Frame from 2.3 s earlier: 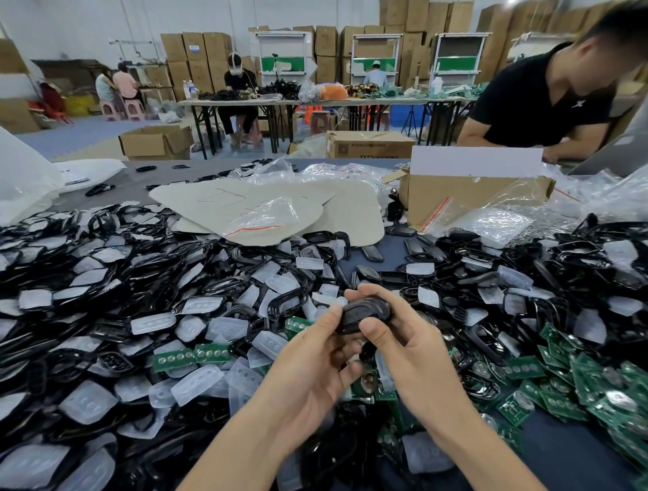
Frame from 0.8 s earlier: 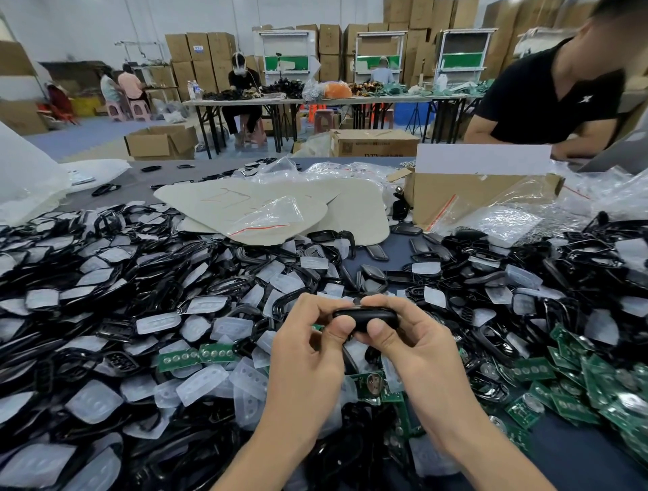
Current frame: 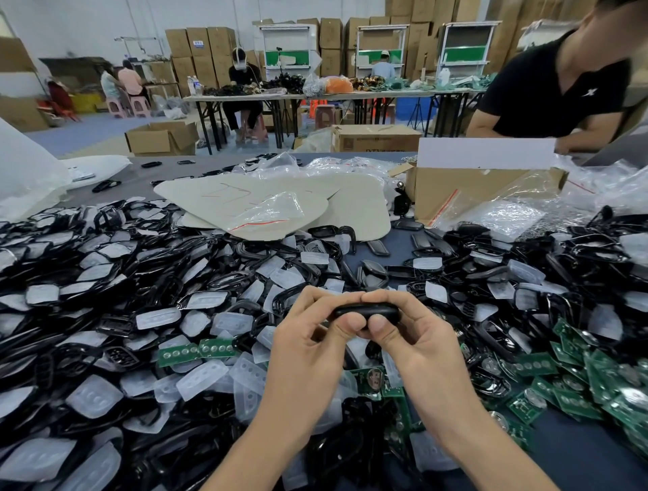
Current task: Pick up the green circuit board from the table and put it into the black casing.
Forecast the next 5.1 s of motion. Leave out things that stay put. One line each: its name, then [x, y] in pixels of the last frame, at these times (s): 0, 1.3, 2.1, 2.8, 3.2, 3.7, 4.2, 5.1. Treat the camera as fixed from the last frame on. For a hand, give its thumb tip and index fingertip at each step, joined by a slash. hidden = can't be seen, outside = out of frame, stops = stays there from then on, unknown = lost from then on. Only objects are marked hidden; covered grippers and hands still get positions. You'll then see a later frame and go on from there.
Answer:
black key fob casing: [364, 313] [367, 305] [380, 310] [380, 316] [379, 314] [377, 315] [353, 306] [371, 310]
left hand: [362, 308]/[375, 294] [355, 311]/[369, 289] [370, 324]/[378, 288] [358, 335]/[378, 298] [375, 322]/[383, 297] [353, 328]/[381, 299] [346, 291]/[353, 281] [360, 320]/[367, 287]
right hand: [366, 317]/[360, 301] [391, 300]/[346, 285] [382, 306]/[348, 301] [381, 311]/[351, 310] [385, 306]/[357, 300] [383, 307]/[356, 301] [371, 299]/[345, 296] [376, 316]/[371, 300]

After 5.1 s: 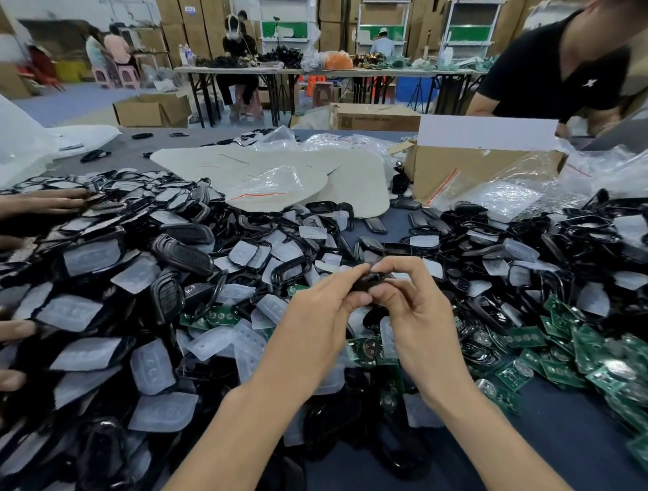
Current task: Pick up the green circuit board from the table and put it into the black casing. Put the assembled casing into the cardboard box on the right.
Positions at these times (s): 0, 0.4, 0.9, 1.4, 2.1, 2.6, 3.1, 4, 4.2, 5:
black key fob casing: [369, 280] [368, 281] [363, 281] [417, 278] hidden hidden hidden hidden hidden hidden
left hand: [357, 291]/[366, 259] [336, 301]/[364, 262] [343, 291]/[363, 275] [408, 274]/[412, 276] unknown
right hand: [373, 287]/[370, 270] [371, 286]/[371, 274] [368, 284]/[372, 290] [430, 278]/[424, 280] unknown

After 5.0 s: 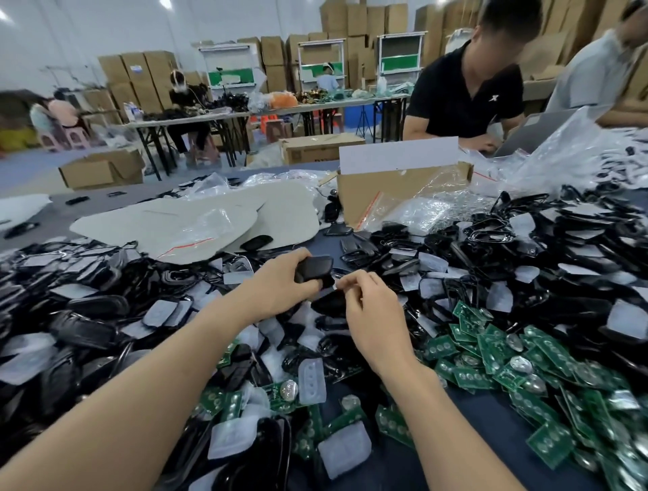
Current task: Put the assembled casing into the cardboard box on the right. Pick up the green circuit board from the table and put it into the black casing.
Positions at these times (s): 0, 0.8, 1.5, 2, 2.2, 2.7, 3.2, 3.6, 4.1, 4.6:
black casing half shell: [314, 268] [286, 262] [361, 285] [363, 288] [353, 292] [305, 302] [297, 304] [291, 303] [275, 310] [274, 311]
green circuit board: [283, 394] [283, 394] [284, 392] [273, 319] [276, 300] [263, 315] [237, 314] [266, 315] stops
left hand: [324, 282]/[315, 275] [289, 262]/[291, 282] [287, 397]/[290, 371] [279, 326]/[272, 331] [277, 306]/[274, 281] [265, 320]/[269, 318] [247, 312]/[248, 304] [260, 316]/[259, 283] [263, 314]/[258, 307] [263, 315]/[259, 308]
right hand: [351, 285]/[338, 287] [322, 264]/[314, 249] [376, 274]/[362, 269] [369, 272]/[352, 269] [352, 282]/[349, 273] [304, 307]/[299, 286] [306, 313]/[297, 289] [303, 312]/[292, 291] [294, 320]/[278, 297] [293, 320]/[279, 297]

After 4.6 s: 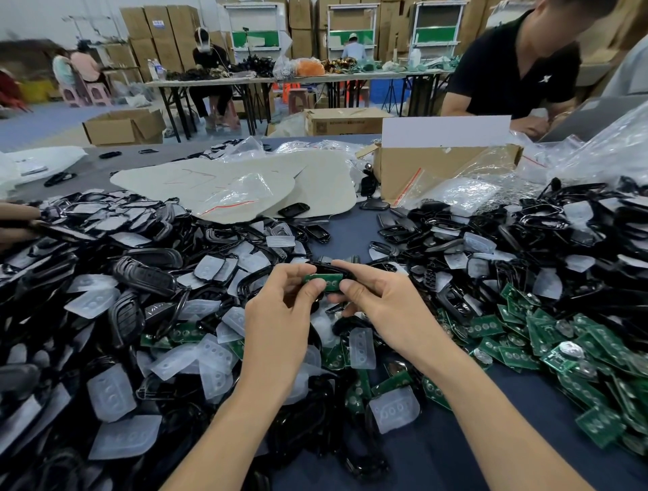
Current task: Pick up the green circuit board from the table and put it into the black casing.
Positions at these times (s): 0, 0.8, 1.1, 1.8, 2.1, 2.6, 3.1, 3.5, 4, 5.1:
black casing half shell: [329, 275] [329, 275] [329, 277] [326, 279] [319, 273] [344, 275] [350, 283] [349, 280] [339, 284] [342, 283]
green circuit board: [324, 282] [325, 282] [326, 283] [325, 278] [316, 272] [344, 274] [346, 292] [342, 290] [337, 288] hidden
black casing cover with translucent button pad: hidden hidden hidden hidden hidden hidden [294, 258] [318, 286] [307, 281] [311, 287]
left hand: [320, 278]/[320, 270] [321, 278]/[321, 273] [320, 280]/[321, 272] [317, 277]/[312, 265] [258, 251]/[266, 261] [215, 267]/[198, 263] [292, 262]/[293, 259] [319, 284]/[333, 279] [309, 275]/[322, 262] [300, 289]/[326, 270]
right hand: [345, 286]/[331, 263] [346, 285]/[334, 261] [343, 288]/[328, 265] [328, 287]/[320, 269] [316, 277]/[314, 267] [345, 258]/[329, 260] [338, 269]/[325, 265] [325, 262]/[316, 271] [319, 271]/[309, 265] [319, 271]/[311, 273]

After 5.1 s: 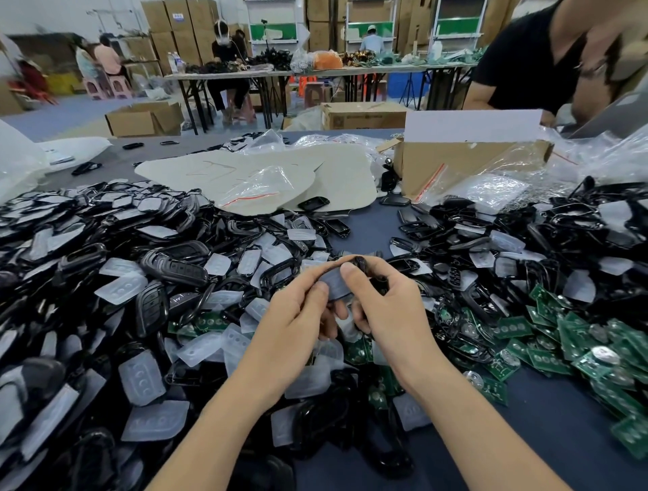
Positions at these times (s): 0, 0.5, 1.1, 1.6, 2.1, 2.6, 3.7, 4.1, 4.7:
black casing half shell: [369, 277] [371, 282] [377, 296] [361, 304] [357, 278] [349, 281] [350, 282] [350, 282] [354, 276]
green circuit board: hidden hidden [375, 295] [358, 303] [356, 277] [349, 279] [349, 281] [349, 280] hidden
black casing cover with translucent button pad: [336, 280] [335, 286] [308, 261] [308, 262] [321, 267] [323, 268] [328, 270] [328, 271] [346, 275]
left hand: [325, 282]/[353, 263] [332, 296]/[353, 263] [308, 269]/[305, 260] [308, 268]/[306, 261] [320, 276]/[316, 265] [326, 280]/[321, 269] [330, 286]/[325, 282] [330, 286]/[327, 282] [335, 284]/[347, 277]
right hand: [345, 264]/[337, 266] [343, 268]/[338, 271] [371, 275]/[350, 261] [354, 265]/[333, 268] [343, 281]/[338, 260] [333, 288]/[333, 248] [331, 289]/[325, 262] [329, 286]/[321, 266] [340, 273]/[334, 269]

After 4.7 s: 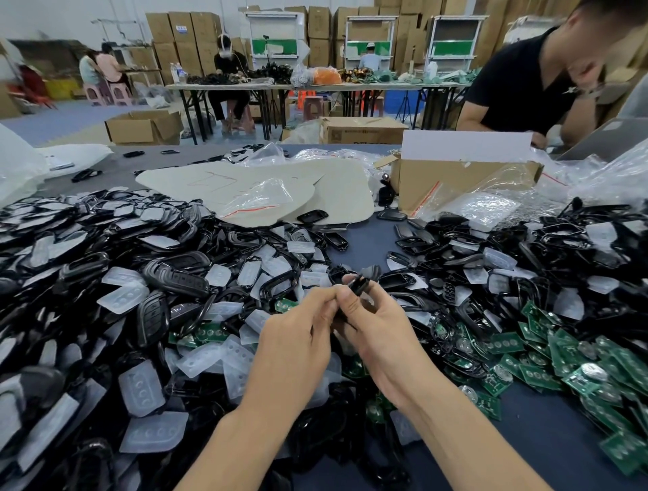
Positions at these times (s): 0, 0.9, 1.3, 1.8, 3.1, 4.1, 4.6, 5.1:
black casing half shell: [353, 291] [352, 294] [349, 294] [356, 284] [334, 289] stops
black casing cover with translucent button pad: [345, 290] [345, 293] [344, 292] [352, 281] [333, 285] stops
left hand: [335, 298]/[347, 291] [344, 306]/[345, 288] [332, 308]/[345, 289] [337, 291]/[361, 301] [307, 280]/[319, 277] [316, 284]/[322, 270] [325, 289]/[332, 272] [321, 287]/[327, 276]
right hand: [340, 288]/[334, 283] [353, 281]/[342, 283] [345, 281]/[334, 291] [345, 281]/[345, 263] [330, 287]/[331, 255] [348, 283]/[331, 268] [343, 285]/[333, 274] [339, 288]/[326, 276]

